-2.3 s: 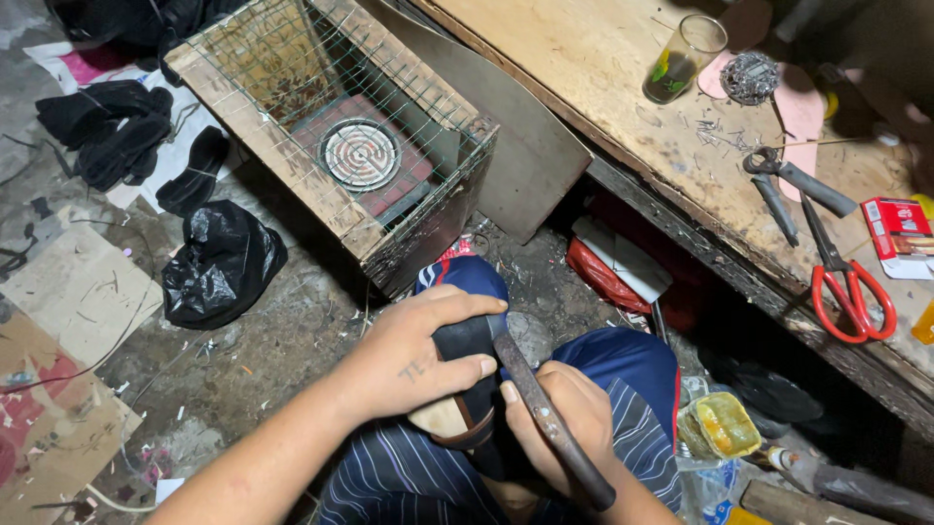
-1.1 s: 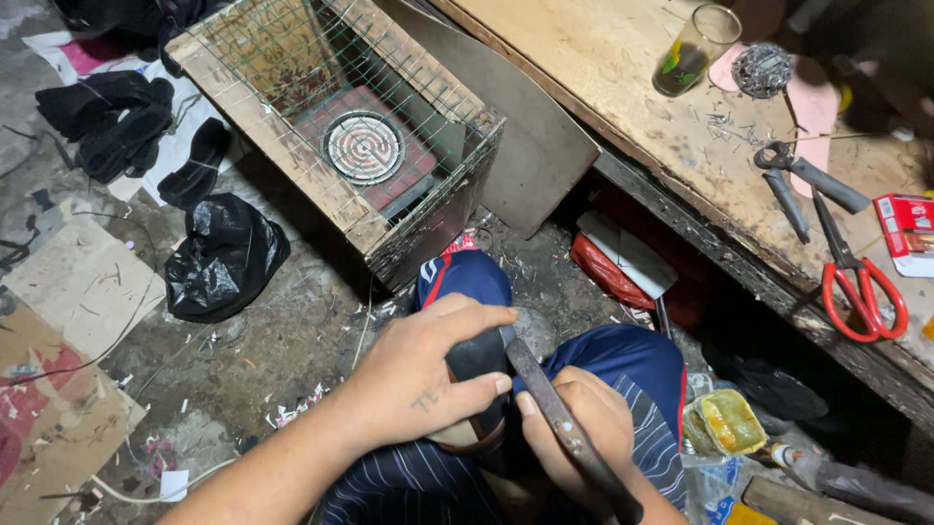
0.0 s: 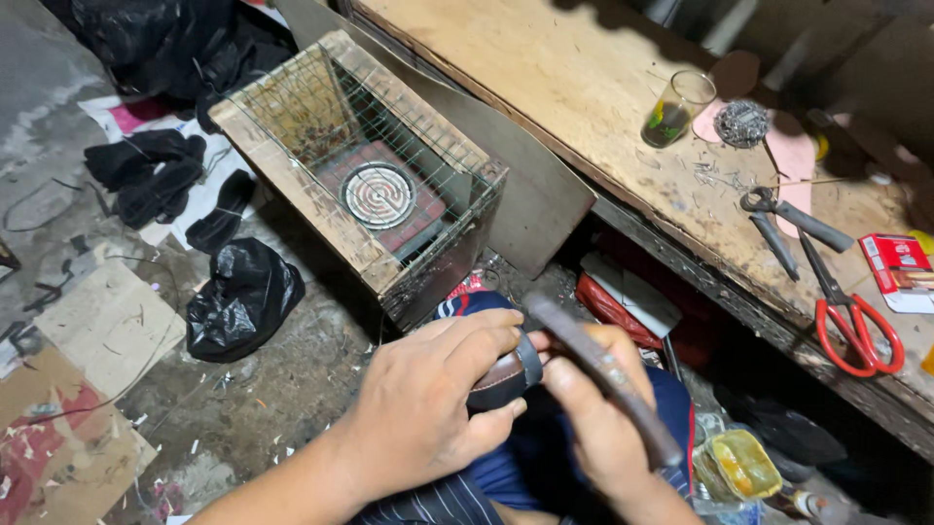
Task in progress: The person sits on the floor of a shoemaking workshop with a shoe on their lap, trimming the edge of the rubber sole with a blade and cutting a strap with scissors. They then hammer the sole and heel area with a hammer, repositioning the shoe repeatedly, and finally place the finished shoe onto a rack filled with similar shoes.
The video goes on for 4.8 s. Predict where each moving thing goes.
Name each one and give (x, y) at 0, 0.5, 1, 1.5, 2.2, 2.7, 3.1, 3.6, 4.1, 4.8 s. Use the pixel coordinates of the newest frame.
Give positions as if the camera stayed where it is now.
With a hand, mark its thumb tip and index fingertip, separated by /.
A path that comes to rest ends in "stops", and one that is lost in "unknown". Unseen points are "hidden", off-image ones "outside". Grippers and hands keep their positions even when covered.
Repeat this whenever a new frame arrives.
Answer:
black shoe with brown trim on a wooden last: (501, 379) (481, 342) (473, 329) (483, 338) (469, 323) (495, 322) (489, 324) (531, 345) (543, 366) (493, 357)
rusty metal cobbler's hammer: (603, 376) (559, 350) (560, 340) (572, 343) (578, 341) (591, 335) (588, 334) (602, 388) (635, 387) (586, 426)
left hand: (513, 410)/(508, 338) (494, 369)/(479, 299) (491, 366)/(474, 278) (503, 378)/(483, 287) (490, 358)/(472, 276) (512, 357)/(500, 279) (501, 356)/(490, 276) (534, 387)/(522, 308) (537, 402)/(536, 326) (520, 370)/(519, 318)
right hand: (556, 368)/(556, 344) (520, 355)/(524, 321) (503, 347)/(511, 321) (518, 344)/(518, 327) (526, 335)/(539, 317) (539, 327)/(551, 315) (541, 325)/(557, 313) (562, 361)/(592, 353) (586, 368)/(599, 367) (550, 418)/(582, 412)

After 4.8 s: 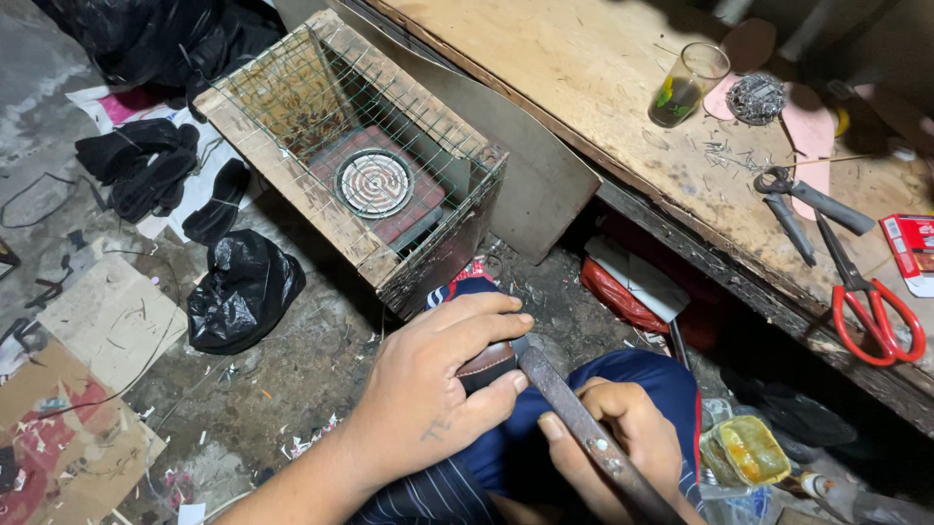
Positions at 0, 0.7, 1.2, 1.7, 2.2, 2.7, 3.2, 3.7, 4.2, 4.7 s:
black shoe with brown trim on a wooden last: (489, 367) (482, 374) (473, 360) (479, 376) (478, 379) (495, 375) (506, 408) (493, 382) stops
rusty metal cobbler's hammer: (591, 435) (579, 440) (572, 446) (561, 433) (561, 442) (595, 395) (604, 377) (594, 463) (616, 451) (626, 450)
left hand: (518, 382)/(516, 324) (510, 382)/(509, 331) (498, 380)/(497, 311) (504, 384)/(507, 320) (503, 389)/(504, 326) (514, 408)/(498, 329) (526, 452)/(510, 362) (516, 426)/(513, 351) (522, 418)/(514, 349) (527, 429)/(512, 358)
right hand: (553, 426)/(586, 420) (531, 421)/(566, 418) (523, 418)/(559, 414) (514, 406)/(551, 401) (518, 418)/(554, 414) (540, 394)/(559, 366) (547, 363)/(571, 359) (547, 439)/(584, 445) (548, 432)/(578, 432) (565, 429)/(595, 434)

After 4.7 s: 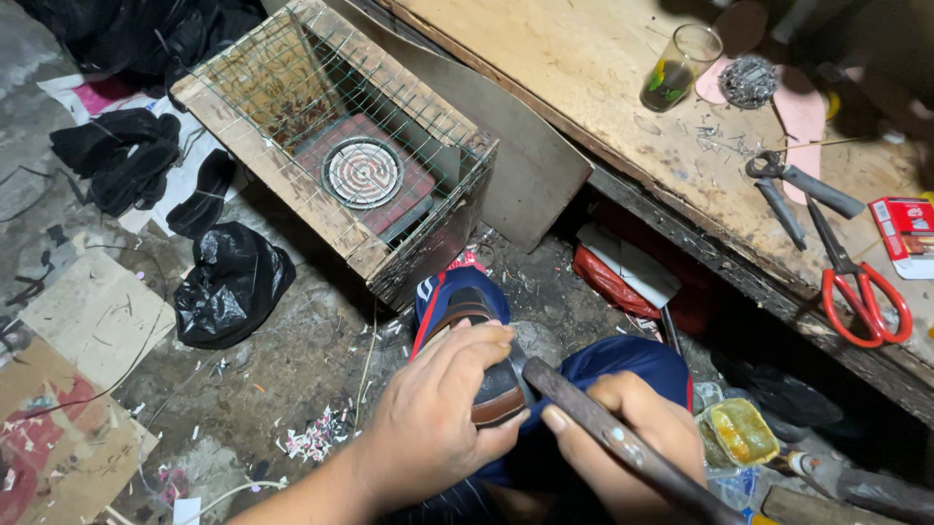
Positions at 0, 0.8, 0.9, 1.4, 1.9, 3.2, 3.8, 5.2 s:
black shoe with brown trim on a wooden last: (492, 376) (485, 383) (484, 377) (472, 327) (474, 321) (476, 314) (443, 328) (388, 302)
rusty metal cobbler's hammer: (620, 437) (609, 411) (609, 418) (582, 459) (580, 436) (615, 405) (601, 388) (651, 320)
left hand: (521, 419)/(505, 348) (523, 434)/(453, 336) (444, 364)/(414, 315) (450, 326)/(482, 309) (457, 328)/(484, 315) (450, 326)/(494, 305) (414, 342)/(468, 306) (361, 351)/(420, 295)
right hand: (559, 418)/(589, 422) (548, 399)/(560, 392) (550, 401)/(562, 395) (537, 423)/(563, 422) (531, 409)/(556, 411) (546, 413)/(574, 376) (545, 383)/(561, 358) (613, 307)/(636, 313)

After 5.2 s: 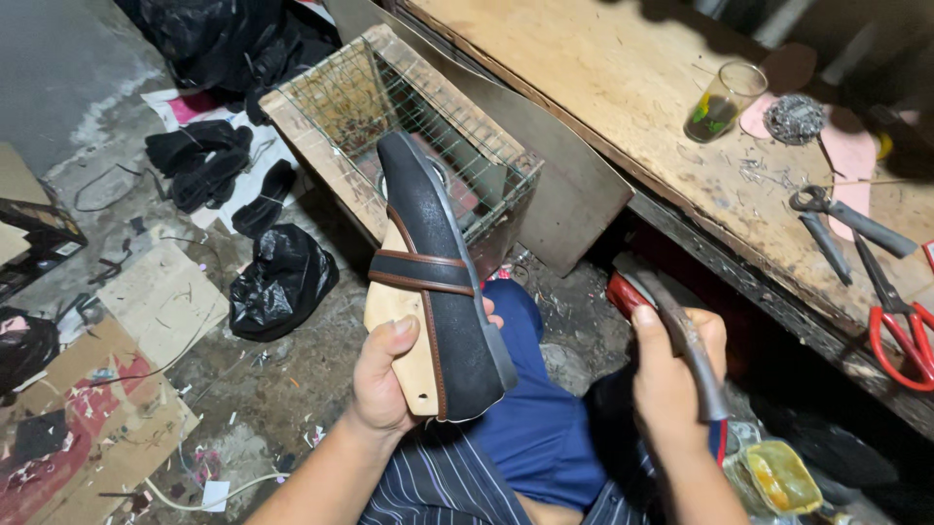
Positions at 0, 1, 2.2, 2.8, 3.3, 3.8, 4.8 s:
black shoe with brown trim on a wooden last: (435, 284) (449, 288) (486, 301) (499, 324) (484, 389) (496, 389) (504, 386)
rusty metal cobbler's hammer: (680, 330) (589, 395) (630, 429) (626, 403) (574, 440) (558, 405) (573, 419)
left hand: (408, 322)/(462, 283) (423, 327)/(475, 289) (455, 338)/(516, 312) (471, 371)/(514, 326) (484, 285)/(477, 290) (498, 294)/(489, 298) (485, 277)/(506, 294)
right hand: (643, 314)/(665, 322) (541, 392)/(568, 383) (587, 418)/(616, 417) (567, 412)/(591, 368) (538, 434)/(560, 409) (519, 387)/(542, 371) (533, 399)/(555, 385)

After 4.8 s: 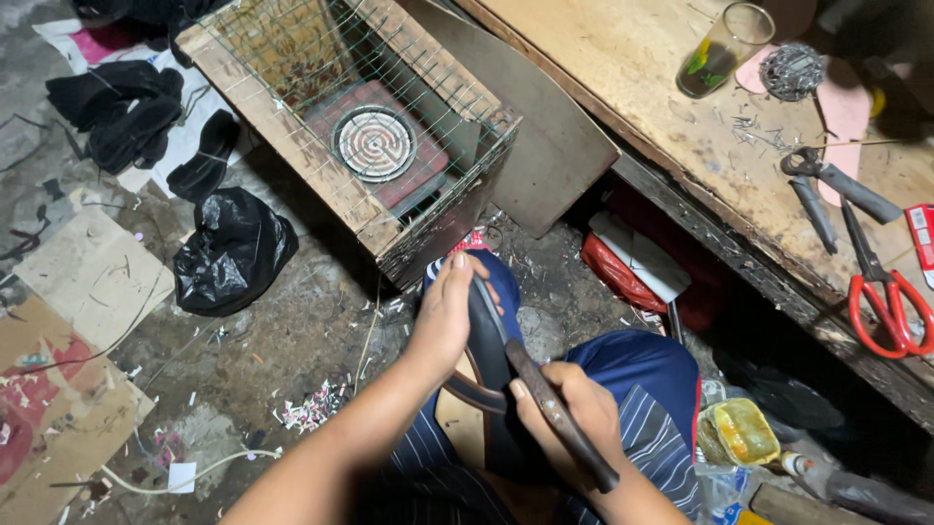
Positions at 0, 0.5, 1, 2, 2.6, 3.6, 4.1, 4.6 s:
black shoe with brown trim on a wooden last: (485, 379) (516, 398) (561, 392) (464, 385) (473, 389) (476, 389) (463, 381) (454, 374)
rusty metal cobbler's hammer: (560, 416) (647, 393) (650, 485) (578, 433) (539, 373) (525, 362) (510, 354) (501, 349)
left hand: (461, 260)/(485, 276) (508, 305)/(531, 306) (575, 424)/(585, 343) (451, 256)/(460, 282) (469, 262)/(481, 291) (482, 283)/(472, 266) (293, 342)/(310, 353) (282, 334)/(299, 353)
right hand: (517, 395)/(541, 379) (587, 364)/(615, 356) (613, 477)/(665, 455) (529, 418)/(554, 397) (501, 361)/(525, 348) (479, 365)/(523, 321) (468, 361)/(511, 319) (461, 356)/(502, 314)

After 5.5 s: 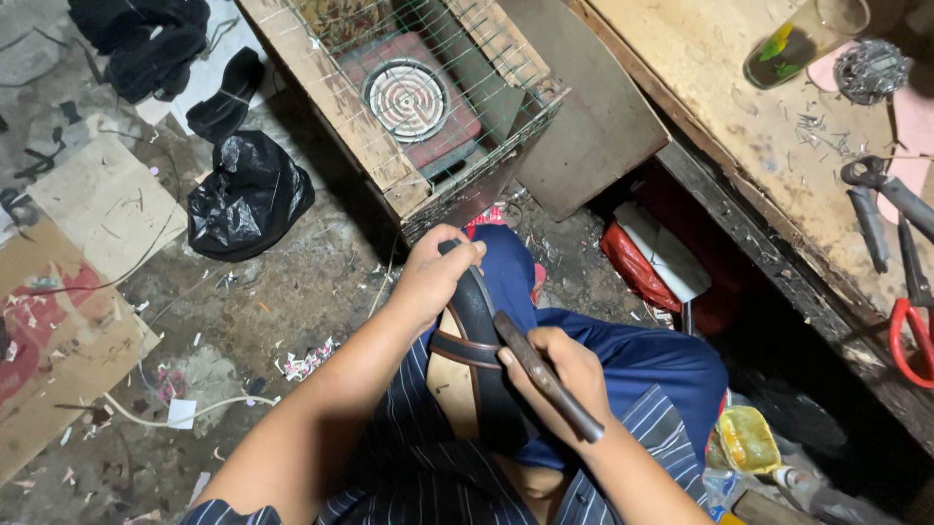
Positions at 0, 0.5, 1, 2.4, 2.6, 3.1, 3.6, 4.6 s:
black shoe with brown trim on a wooden last: (476, 354) (480, 357) (484, 355) (555, 357) (570, 363) (596, 352) (609, 343) (586, 340)
rusty metal cobbler's hammer: (546, 376) (536, 323) (546, 343) (652, 414) (680, 429) (774, 514) (751, 504) (699, 396)
left hand: (481, 247)/(473, 249) (486, 236)/(485, 247) (480, 221)/(476, 232) (608, 398)/(607, 297) (599, 427)/(606, 300) (609, 399)/(641, 340) (628, 400)/(656, 337) (562, 279)/(543, 250)
right hand: (504, 359)/(529, 348) (496, 313)/(519, 304) (512, 337)/(534, 316) (597, 380)/(634, 363) (616, 405)/(643, 374) (709, 466)/(732, 455) (699, 467)/(713, 463) (652, 384)/(659, 369)

